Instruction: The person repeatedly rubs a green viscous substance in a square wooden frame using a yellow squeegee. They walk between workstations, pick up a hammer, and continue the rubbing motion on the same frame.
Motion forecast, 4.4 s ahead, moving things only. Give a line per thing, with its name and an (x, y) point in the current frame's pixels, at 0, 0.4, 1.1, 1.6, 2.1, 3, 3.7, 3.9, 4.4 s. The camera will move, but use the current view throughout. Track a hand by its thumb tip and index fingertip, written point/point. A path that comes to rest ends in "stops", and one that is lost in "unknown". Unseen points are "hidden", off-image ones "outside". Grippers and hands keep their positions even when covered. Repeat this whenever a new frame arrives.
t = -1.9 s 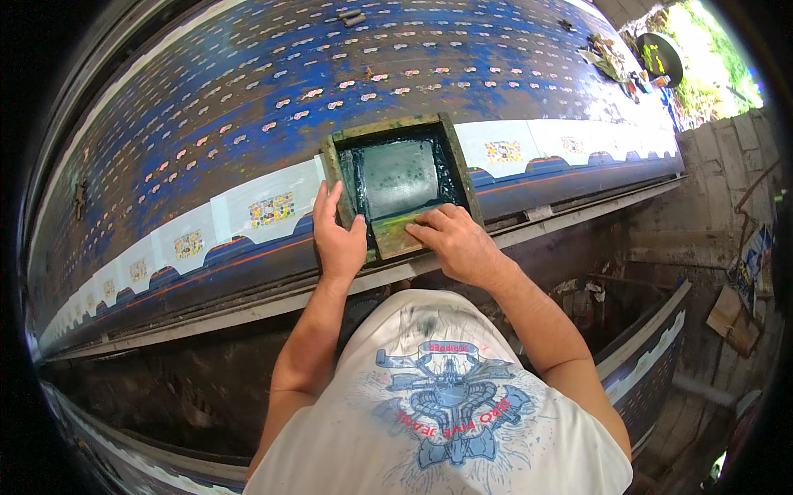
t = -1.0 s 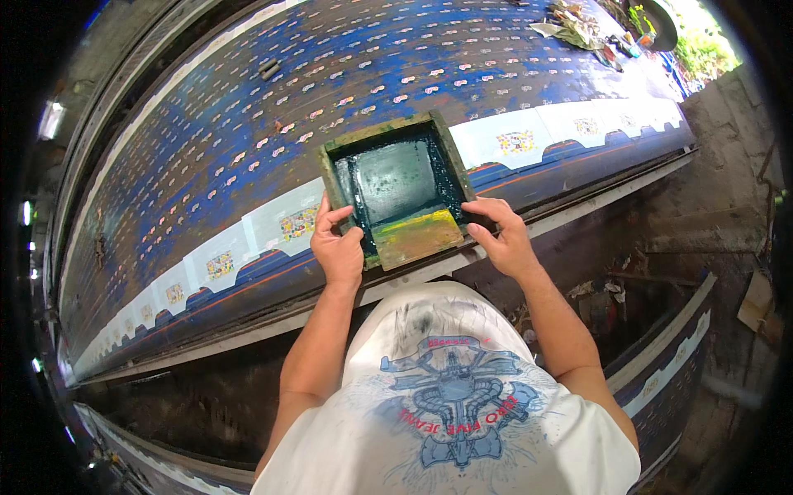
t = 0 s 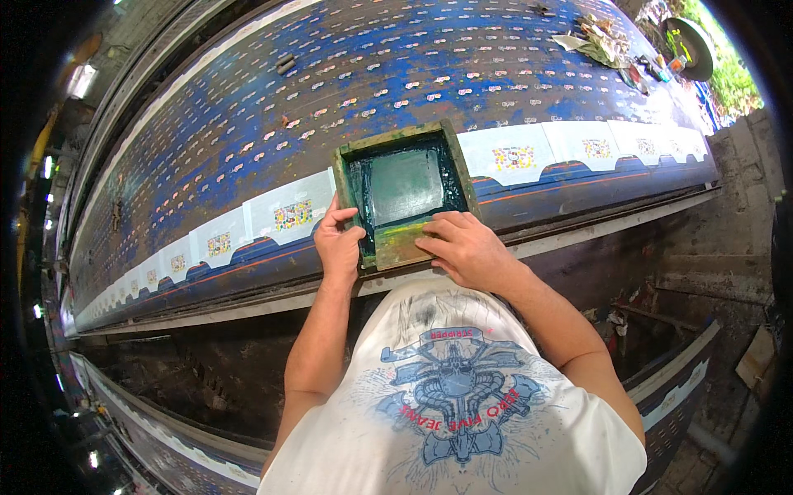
square wooden screen-printing frame: (404, 194) (405, 196) (407, 196) (409, 197) (406, 194) (516, 171) (509, 171) (511, 171) (515, 175)
yellow-edged wooden squeegee: (415, 243) (412, 229) (402, 187) (411, 242) (419, 245) (527, 217) (531, 210) (527, 180) (511, 140)
left hand: (362, 231)/(356, 211) (362, 230)/(357, 216) (369, 231)/(365, 226) (368, 231)/(365, 228) (363, 228)/(360, 224) (464, 204)/(460, 195) (469, 202)/(466, 197) (472, 201)/(470, 195) (466, 192)/(464, 177)
right hand: (438, 262)/(423, 243) (436, 229)/(425, 223) (429, 191)/(404, 182) (436, 257)/(413, 238) (469, 241)/(472, 213) (574, 224)/(573, 200) (549, 219)/(533, 207) (545, 177)/(537, 174) (528, 143)/(508, 135)

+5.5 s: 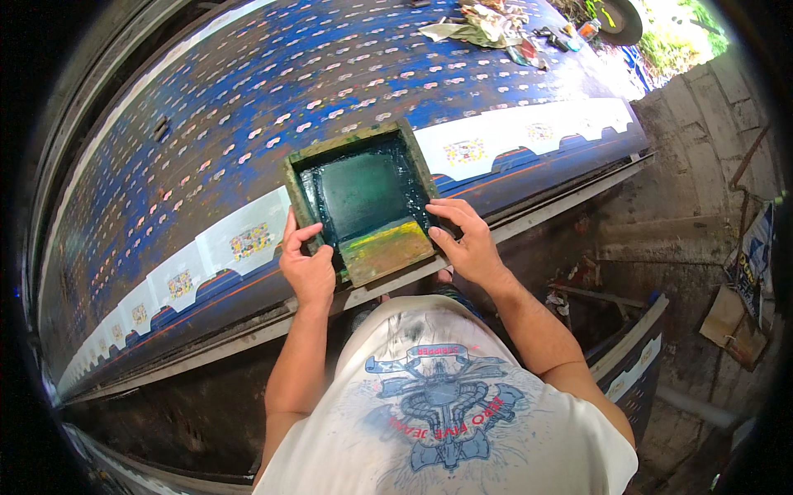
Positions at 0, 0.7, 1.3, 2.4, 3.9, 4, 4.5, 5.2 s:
square wooden screen-printing frame: (364, 200) (467, 164) (463, 166) (469, 163) (541, 140) (544, 141) (530, 146) (535, 146)
yellow-edged wooden squeegee: (387, 251) (485, 208) (501, 203) (461, 136) (557, 181) (558, 181) (574, 174) (548, 141)
left hand: (325, 245)/(323, 226) (423, 206)/(419, 188) (427, 206)/(425, 194) (437, 201)/(436, 194) (505, 173)/(508, 164) (507, 174)/(508, 163) (507, 178)/(507, 167) (510, 175)/(512, 168)
right hand: (433, 233)/(431, 209) (530, 201)/(526, 179) (522, 212)/(518, 193) (484, 138)/(460, 130) (587, 177)/(584, 160) (590, 178)/(587, 160) (589, 185)/(588, 168) (560, 139)/(549, 136)

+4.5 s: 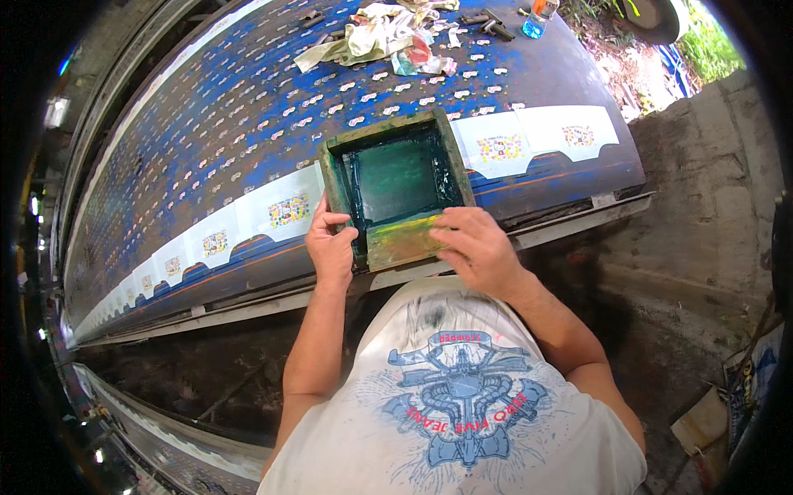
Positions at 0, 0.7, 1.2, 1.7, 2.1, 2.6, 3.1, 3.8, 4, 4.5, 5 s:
square wooden screen-printing frame: (398, 188) (401, 188) (401, 190) (402, 190) (407, 180) (500, 161) (506, 162) (496, 161) (499, 163) stops
yellow-edged wooden squeegee: (410, 240) (402, 186) (396, 170) (409, 240) (423, 239) (515, 213) (518, 211) (521, 205) (513, 168) (504, 154) (521, 212)
left hand: (354, 230)/(346, 221) (363, 226)/(358, 221) (363, 228)/(360, 222) (359, 226)/(357, 222) (360, 223)/(357, 216) (447, 198)/(446, 188) (448, 202)/(444, 190) (455, 199)/(455, 193) (455, 194)/(455, 186) (452, 189)/(448, 171) (459, 197)/(455, 168)
right hand: (445, 254)/(437, 233) (421, 183)/(405, 180) (420, 171)/(392, 165) (430, 253)/(403, 236) (478, 231)/(478, 205) (563, 212)/(562, 188) (568, 213)/(569, 193) (538, 208)/(524, 200) (532, 167)/(514, 164) (526, 156)/(500, 149) (534, 232)/(523, 208)

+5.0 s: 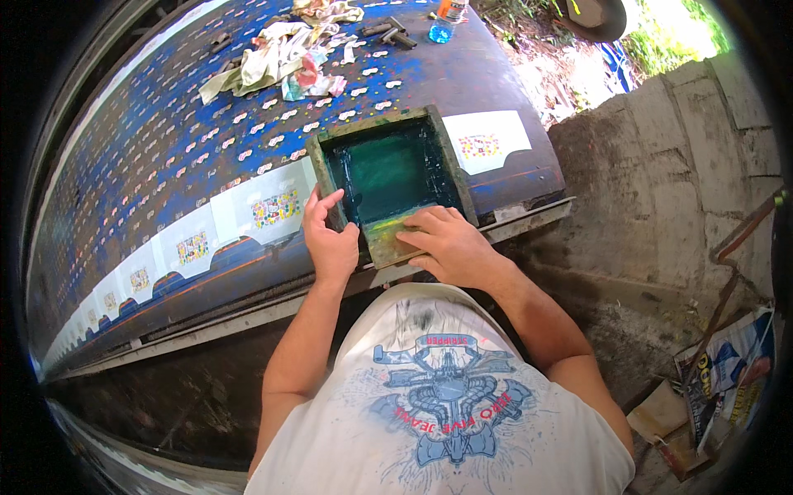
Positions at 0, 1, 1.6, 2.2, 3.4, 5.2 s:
square wooden screen-printing frame: (390, 183) (480, 156) (472, 159) (477, 162) (470, 159) (561, 58)
yellow-edged wooden squeegee: (404, 236) (495, 206) (504, 203) (489, 162) (505, 203) (597, 84)
left hand: (346, 223)/(340, 194) (432, 196)/(434, 185) (434, 197)/(434, 185) (438, 193)/(440, 185) (432, 195)/(431, 173) (609, 123)/(604, 102)
right hand: (421, 256)/(405, 233) (539, 198)/(536, 178) (519, 224)/(513, 205) (510, 162)/(494, 158) (516, 212)/(511, 183) (574, 43)/(553, 39)

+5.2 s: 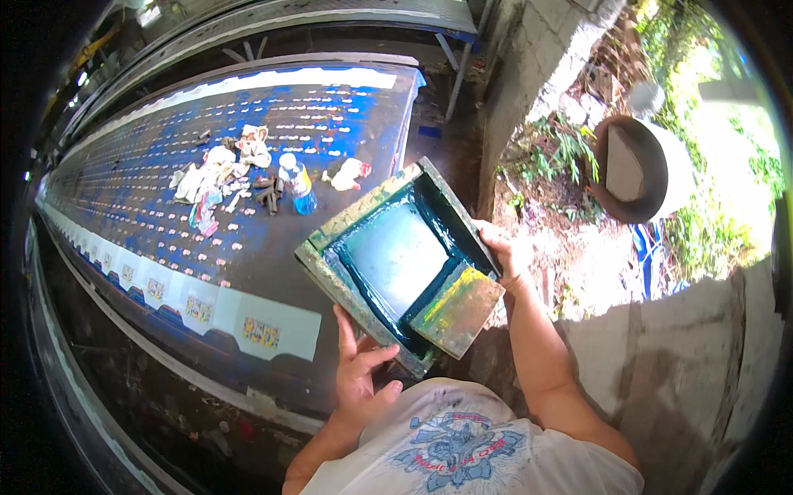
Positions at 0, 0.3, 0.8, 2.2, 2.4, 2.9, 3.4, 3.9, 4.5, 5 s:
square wooden screen-printing frame: (400, 264) (425, 211) (482, 121) (410, 22) (399, 21) (372, 35) (413, 66) (361, 71) stops
yellow-edged wooden squeegee: (457, 311) (471, 239) (505, 139) (432, 29) (422, 27) (392, 31) (416, 46) (366, 52) stops
left hand: (395, 380)/(397, 349) (425, 297)/(427, 257) (474, 144)/(472, 126) (428, 31)/(413, 25) (423, 32)/(408, 25) (400, 47)/(393, 42) (449, 73)/(454, 76) (392, 75)/(386, 72) stops
right hand: (483, 235)/(461, 223) (491, 196)/(471, 196) (525, 134)/(508, 137) (426, 22)/(418, 28) (407, 21)/(399, 27) (359, 28)/(351, 37) (385, 52)/(379, 66) (338, 66)/(328, 74) stops

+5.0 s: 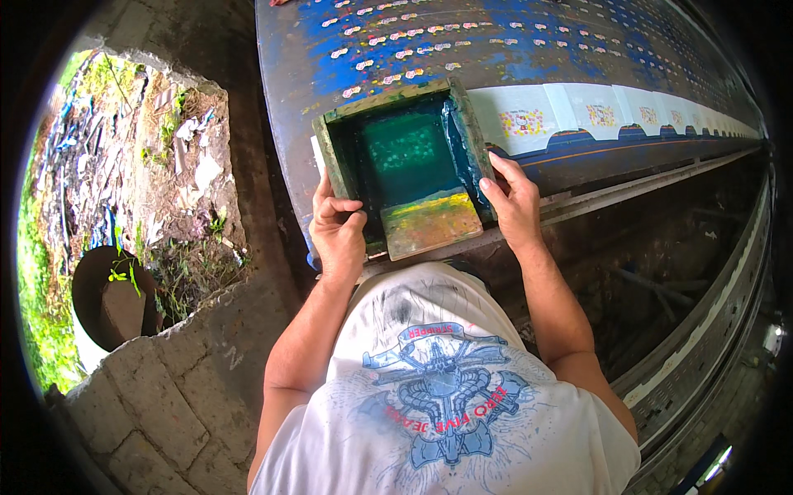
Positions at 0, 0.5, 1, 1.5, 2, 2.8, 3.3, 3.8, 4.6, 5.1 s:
left hand: (359, 215)/(358, 211) (358, 217)/(353, 217) (359, 217)/(354, 216) (326, 233)/(298, 208) (338, 317)/(346, 312) (361, 321)/(367, 324) (351, 340)/(356, 348) (343, 315)/(347, 312) (357, 207)/(329, 179) (361, 213)/(359, 194)
right hand: (481, 180)/(485, 155) (485, 181)/(485, 156) (490, 180)/(490, 154) (503, 281)/(497, 274) (514, 369)/(514, 362) (505, 378)/(508, 370) (508, 361)/(511, 357) (528, 306)/(526, 299) (470, 251)/(469, 239) (457, 237)/(438, 224)

